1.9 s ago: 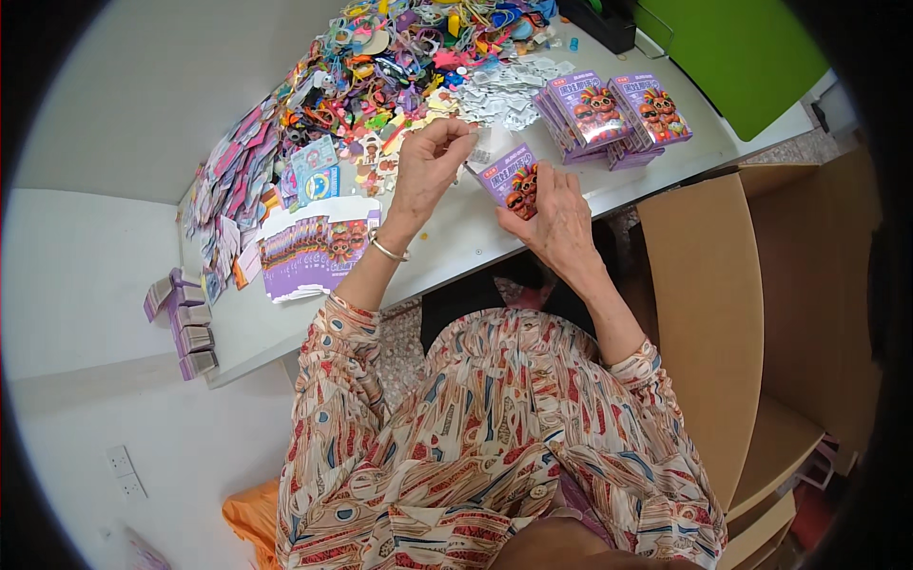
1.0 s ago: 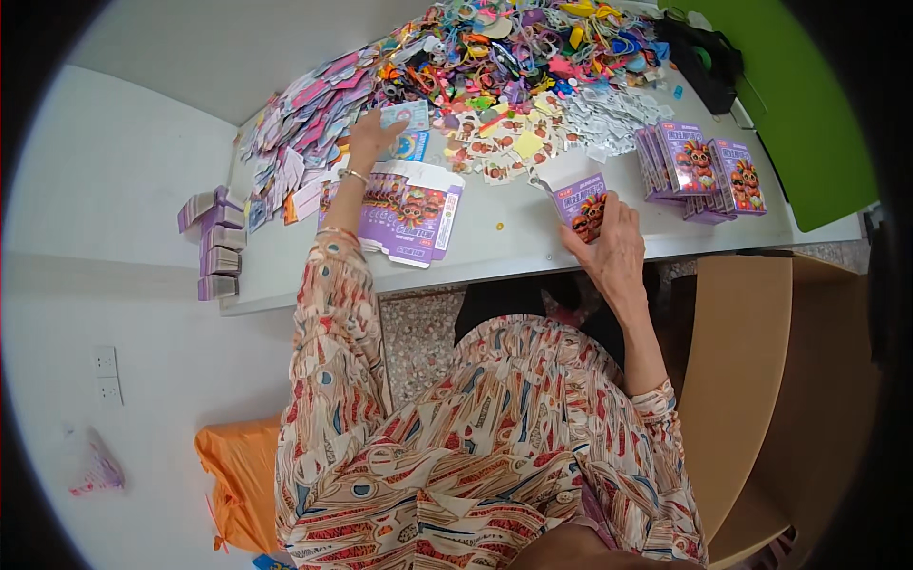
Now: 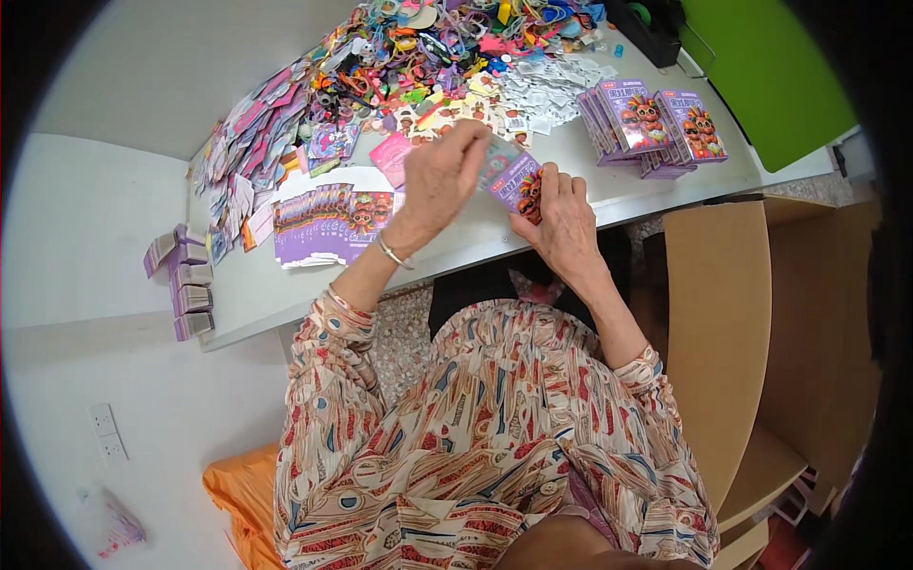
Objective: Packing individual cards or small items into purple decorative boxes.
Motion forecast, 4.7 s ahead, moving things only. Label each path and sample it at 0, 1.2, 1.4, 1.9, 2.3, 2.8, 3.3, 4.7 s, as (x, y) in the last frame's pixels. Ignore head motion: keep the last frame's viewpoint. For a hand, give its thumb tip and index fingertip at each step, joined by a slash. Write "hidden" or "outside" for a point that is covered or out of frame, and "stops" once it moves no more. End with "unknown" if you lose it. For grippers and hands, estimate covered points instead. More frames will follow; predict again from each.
left hand: (485, 145)/(482, 139) (420, 91)/(410, 84) (420, 96)/(408, 93) (432, 82)/(423, 75) (490, 135)/(493, 118) (430, 72)/(427, 65) (428, 75)/(420, 72) (412, 74)/(407, 70)

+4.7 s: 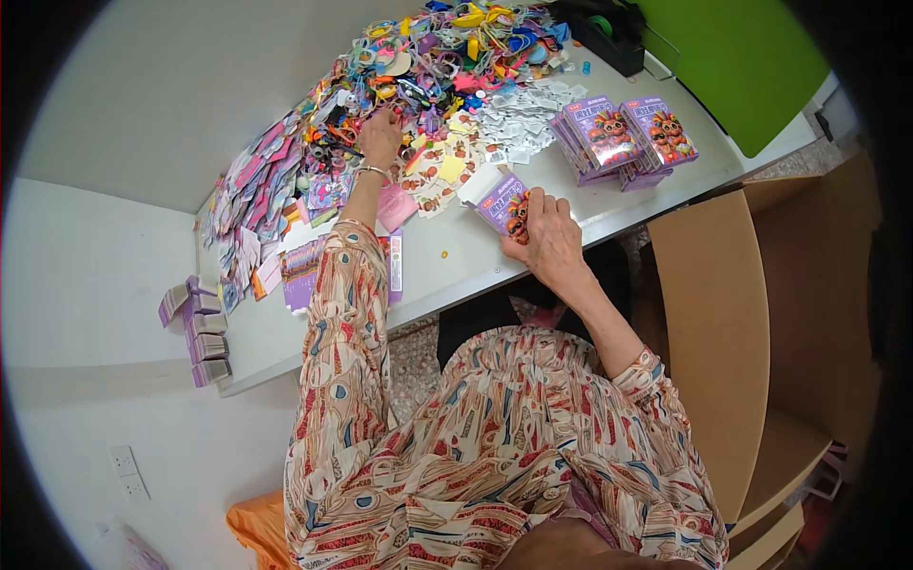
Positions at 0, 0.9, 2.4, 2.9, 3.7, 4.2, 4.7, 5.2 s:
purple decorative box: (506, 205) (508, 205) (532, 238) (535, 219) (529, 216) (524, 216) (528, 227) (534, 232)
left hand: (395, 120)/(390, 116) (448, 161)/(449, 154) (512, 249)/(495, 212) (439, 167)/(436, 160) (411, 149)/(406, 146) (510, 215)/(496, 187) (515, 233)/(512, 207) (522, 235)/(508, 193)
right hand: (509, 242)/(534, 202) (512, 240)/(536, 200) (516, 259)/(557, 198) (531, 240)/(556, 188) (525, 241)/(555, 187) (508, 240)/(551, 177) (519, 255)/(537, 189) (526, 261)/(533, 193)

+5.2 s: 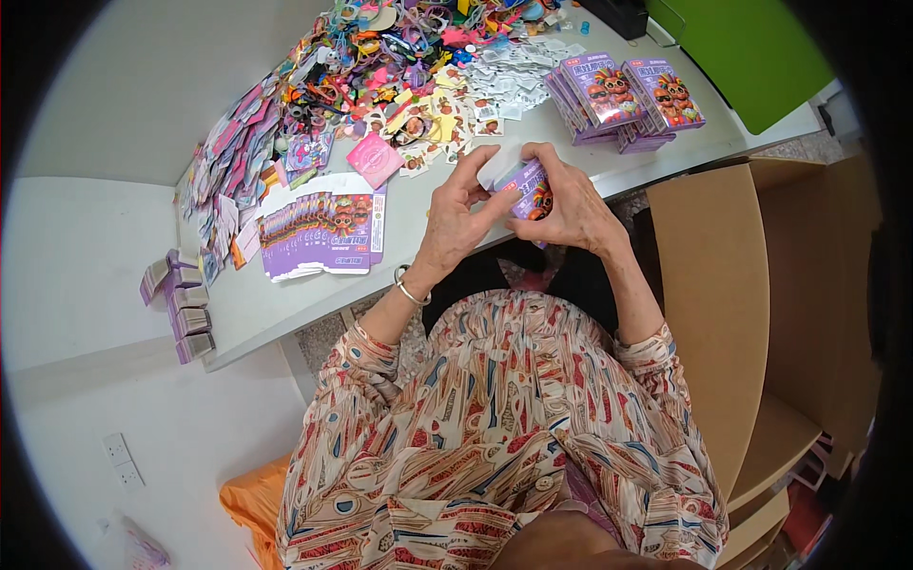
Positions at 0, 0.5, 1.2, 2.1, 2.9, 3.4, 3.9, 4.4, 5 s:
purple decorative box: (526, 191) (524, 183) (524, 198) (520, 203) (525, 202) (595, 93) (607, 80) (600, 79) (617, 63)
left hand: (513, 194)/(499, 150) (512, 193)/(503, 159) (507, 197)/(506, 177) (505, 192)/(507, 177) (511, 201)/(516, 178) (555, 63)/(555, 56) (530, 47)/(525, 39) (561, 61)/(558, 77) (575, 42)/(587, 58)
right hand: (517, 221)/(526, 150) (515, 208)/(543, 145) (517, 222)/(538, 153) (508, 226)/(533, 159) (512, 216)/(530, 164) (591, 158)/(609, 149) (628, 114)/(608, 127) (690, 142)/(685, 144) (700, 92)/(670, 81)

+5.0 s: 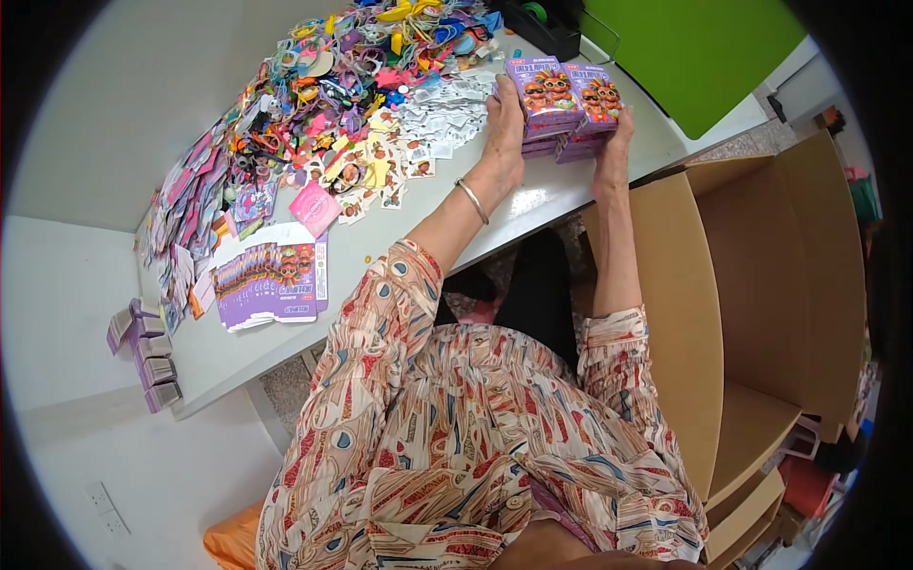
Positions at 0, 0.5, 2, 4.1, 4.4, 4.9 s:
purple decorative box: (297, 272) (297, 272) (303, 270) (397, 270) (406, 273) (409, 279)
blue card with pink back: (314, 208) (314, 208) (258, 208) (282, 214) stops
left hand: (496, 74)/(513, 86) (396, 183)/(356, 139) (241, 208)/(239, 203) (387, 265)/(369, 218) (370, 252)/(376, 237) (374, 256)/(378, 241)
right hand: (628, 106)/(599, 98) (655, 147)/(656, 130) (326, 270)/(313, 233) (394, 286)/(385, 247) (401, 289)/(393, 252) (403, 301)/(395, 257)

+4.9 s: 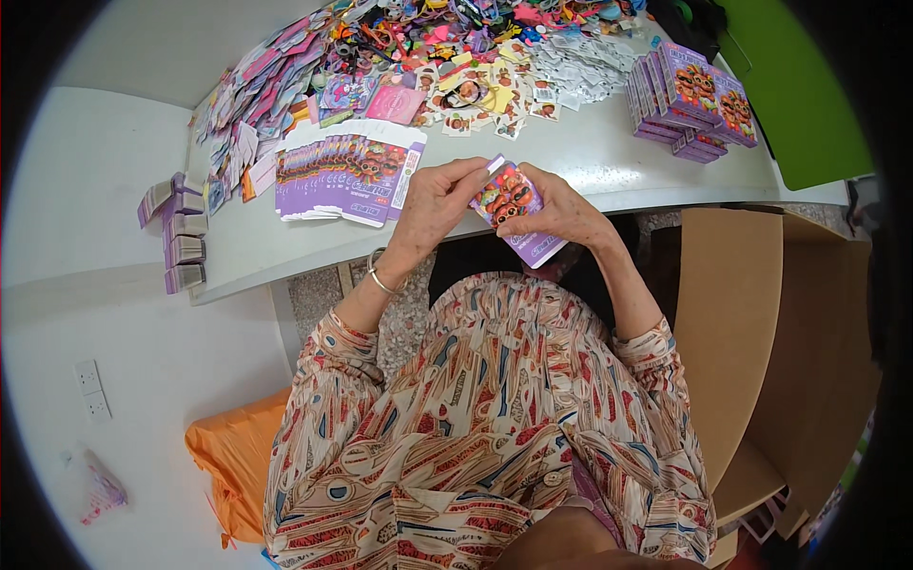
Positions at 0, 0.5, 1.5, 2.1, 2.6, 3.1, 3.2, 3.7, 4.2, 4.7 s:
purple decorative box: (518, 211) (531, 215) (535, 138) (523, 136) (551, 149) (575, 146) (576, 147) (567, 146) (606, 157) (610, 154)
blue card with pink back: (394, 104) (394, 104) (405, 99) (463, 98) hidden hidden hidden hidden hidden hidden
small cartoon sticker: hidden hidden hidden hidden hidden (457, 122) (458, 122) (518, 104) hidden hidden
left hand: (484, 177)/(490, 164) (492, 192)/(491, 171) (421, 109)/(392, 107) (437, 84)/(432, 80) (503, 138)/(501, 130) (463, 131)/(454, 120) (461, 133)/(451, 119) (518, 111)/(511, 99) (557, 71)/(555, 64) (552, 58)/(546, 54)
right hand: (500, 231)/(500, 186) (509, 222)/(511, 173) (533, 173)/(557, 125) (533, 176)/(550, 125) (560, 184)/(576, 143) (582, 181)/(602, 145) (583, 183)/(602, 147) (577, 183)/(598, 149) (600, 193)/(628, 167) (602, 187)/(633, 157)

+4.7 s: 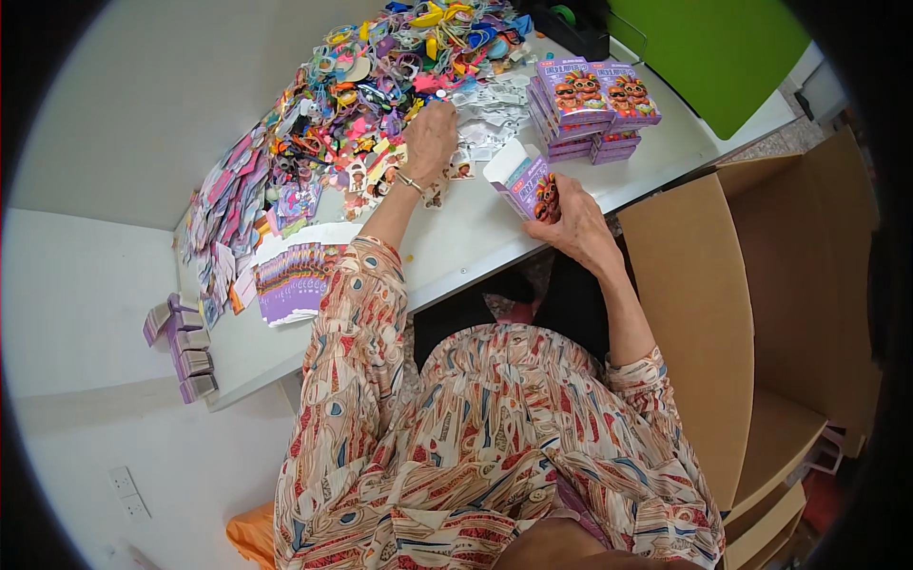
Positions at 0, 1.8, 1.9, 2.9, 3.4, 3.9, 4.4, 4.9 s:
purple decorative box: (531, 190) (513, 187) (514, 188) (514, 191) (530, 175) (477, 207) (482, 202) (479, 213)
left hand: (458, 117)/(452, 115) (463, 134)/(463, 130) (463, 138)/(463, 134) (462, 132)/(464, 130) (436, 143)/(445, 141) (290, 197)/(291, 197) (329, 192)/(308, 186) (353, 157)/(339, 154)
right hand: (532, 224)/(554, 183) (524, 221)/(546, 187) (523, 221)/(545, 187) (522, 223)/(544, 193) (516, 207)/(541, 179) (475, 237)/(492, 189) stops

